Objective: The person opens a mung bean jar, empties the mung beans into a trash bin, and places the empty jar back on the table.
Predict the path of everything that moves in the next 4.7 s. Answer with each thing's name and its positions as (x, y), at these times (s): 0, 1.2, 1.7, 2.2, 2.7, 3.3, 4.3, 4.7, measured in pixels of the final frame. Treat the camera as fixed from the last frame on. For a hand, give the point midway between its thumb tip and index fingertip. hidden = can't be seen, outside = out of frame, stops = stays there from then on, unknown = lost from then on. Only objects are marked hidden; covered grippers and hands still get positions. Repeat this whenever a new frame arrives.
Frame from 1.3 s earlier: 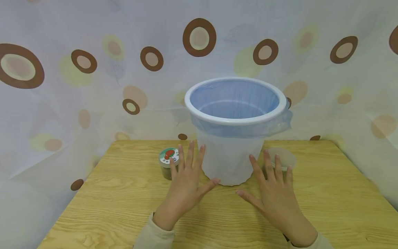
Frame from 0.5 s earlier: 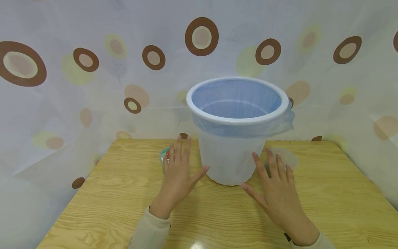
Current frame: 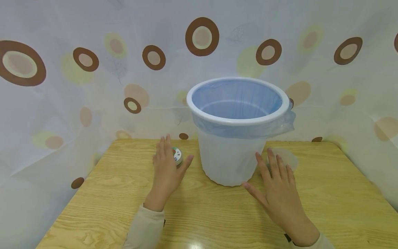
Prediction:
clear plastic jar of mung beans: (176, 165) (173, 167) (174, 167) (174, 167) (174, 167) (175, 167) (177, 161) (185, 170)
round jar lid with persimmon sticker: (173, 155) (171, 155) (171, 155) (172, 155) (171, 155) (172, 155) (174, 145) (185, 151)
left hand: (186, 145) (174, 153) (175, 152) (176, 154) (175, 155) (177, 155) (180, 146) (191, 152)

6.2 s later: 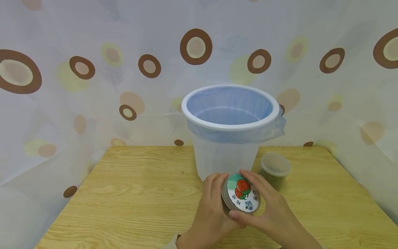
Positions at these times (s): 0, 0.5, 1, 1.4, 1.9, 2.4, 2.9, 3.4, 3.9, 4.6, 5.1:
clear plastic jar of mung beans: (235, 198) (239, 199) (239, 199) (238, 198) (237, 199) (238, 200) (237, 200) (237, 199) (237, 199) (241, 204) (233, 192)
round jar lid with persimmon sticker: (242, 193) (245, 192) (245, 191) (245, 191) (245, 192) (246, 193) (246, 193) (246, 193) (245, 193) (248, 195) (241, 184)
left hand: (240, 191) (243, 193) (243, 192) (244, 194) (243, 195) (243, 197) (243, 198) (243, 197) (245, 198) (247, 201) (237, 188)
right hand: (238, 188) (241, 187) (242, 184) (244, 184) (243, 186) (245, 187) (245, 190) (245, 192) (245, 193) (252, 190) (245, 180)

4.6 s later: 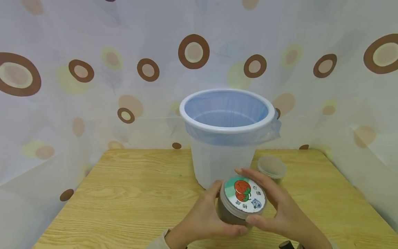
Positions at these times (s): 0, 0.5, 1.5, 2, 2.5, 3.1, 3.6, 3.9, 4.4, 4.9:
clear plastic jar of mung beans: (238, 205) (230, 193) (234, 200) (238, 208) (236, 201) (234, 197) (234, 199) (236, 202) (243, 217) (234, 198)
round jar lid with persimmon sticker: (244, 196) (238, 185) (244, 190) (246, 196) (243, 189) (242, 188) (244, 189) (246, 191) (250, 197) (244, 189)
left hand: (244, 201) (234, 189) (242, 196) (243, 200) (241, 196) (235, 191) (240, 196) (242, 198) (246, 205) (242, 196)
right hand: (248, 190) (241, 181) (243, 187) (243, 193) (246, 183) (241, 183) (244, 184) (246, 187) (248, 190) (250, 180)

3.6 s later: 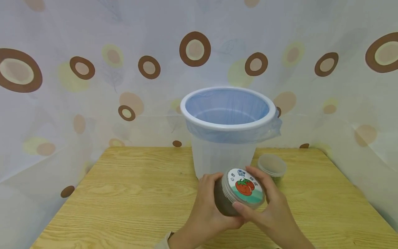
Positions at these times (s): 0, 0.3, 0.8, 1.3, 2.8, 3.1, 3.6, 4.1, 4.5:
clear plastic jar of mung beans: (234, 196) (236, 199) (243, 214) (234, 196) (234, 194) (229, 188) (219, 179) (209, 173) (207, 171)
round jar lid with persimmon sticker: (244, 187) (246, 189) (250, 194) (245, 186) (254, 186) (253, 183) (254, 186) (244, 190) (235, 197)
left hand: (240, 193) (242, 196) (246, 203) (242, 194) (239, 192) (233, 185) (223, 175) (215, 170) (213, 170)
right hand: (244, 181) (246, 184) (249, 188) (250, 178) (250, 178) (253, 175) (252, 175) (245, 180) (239, 188)

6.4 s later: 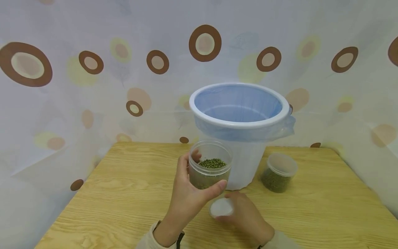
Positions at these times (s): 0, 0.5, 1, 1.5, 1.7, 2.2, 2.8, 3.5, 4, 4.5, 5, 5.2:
clear plastic jar of mung beans: (210, 166) (205, 163) (203, 162) (202, 162) (201, 162) (199, 161) (198, 161) (197, 161) (198, 162) (195, 160) (181, 152) (180, 137)
round jar lid with persimmon sticker: (222, 208) (212, 203) (207, 202) stops
left hand: (216, 165) (212, 162) (209, 161) (208, 161) (208, 160) (206, 160) (205, 160) (205, 159) (205, 159) (201, 158) (188, 150) (186, 137)
right hand: (223, 206) (213, 200) (209, 197) (207, 198) (207, 197) (219, 195) (245, 169) (285, 100) (283, 94) (280, 97) stops

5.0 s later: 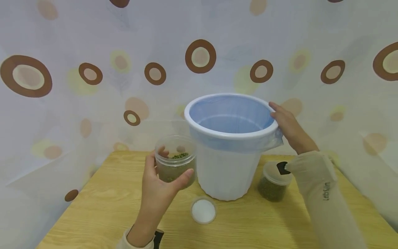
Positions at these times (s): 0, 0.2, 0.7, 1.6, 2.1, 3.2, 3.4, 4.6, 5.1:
clear plastic jar of mung beans: (176, 160) (175, 144) (176, 103) (202, 90) (204, 92) (205, 97) stops
left hand: (183, 157) (182, 144) (185, 106) (206, 92) (209, 94) (212, 99) stops

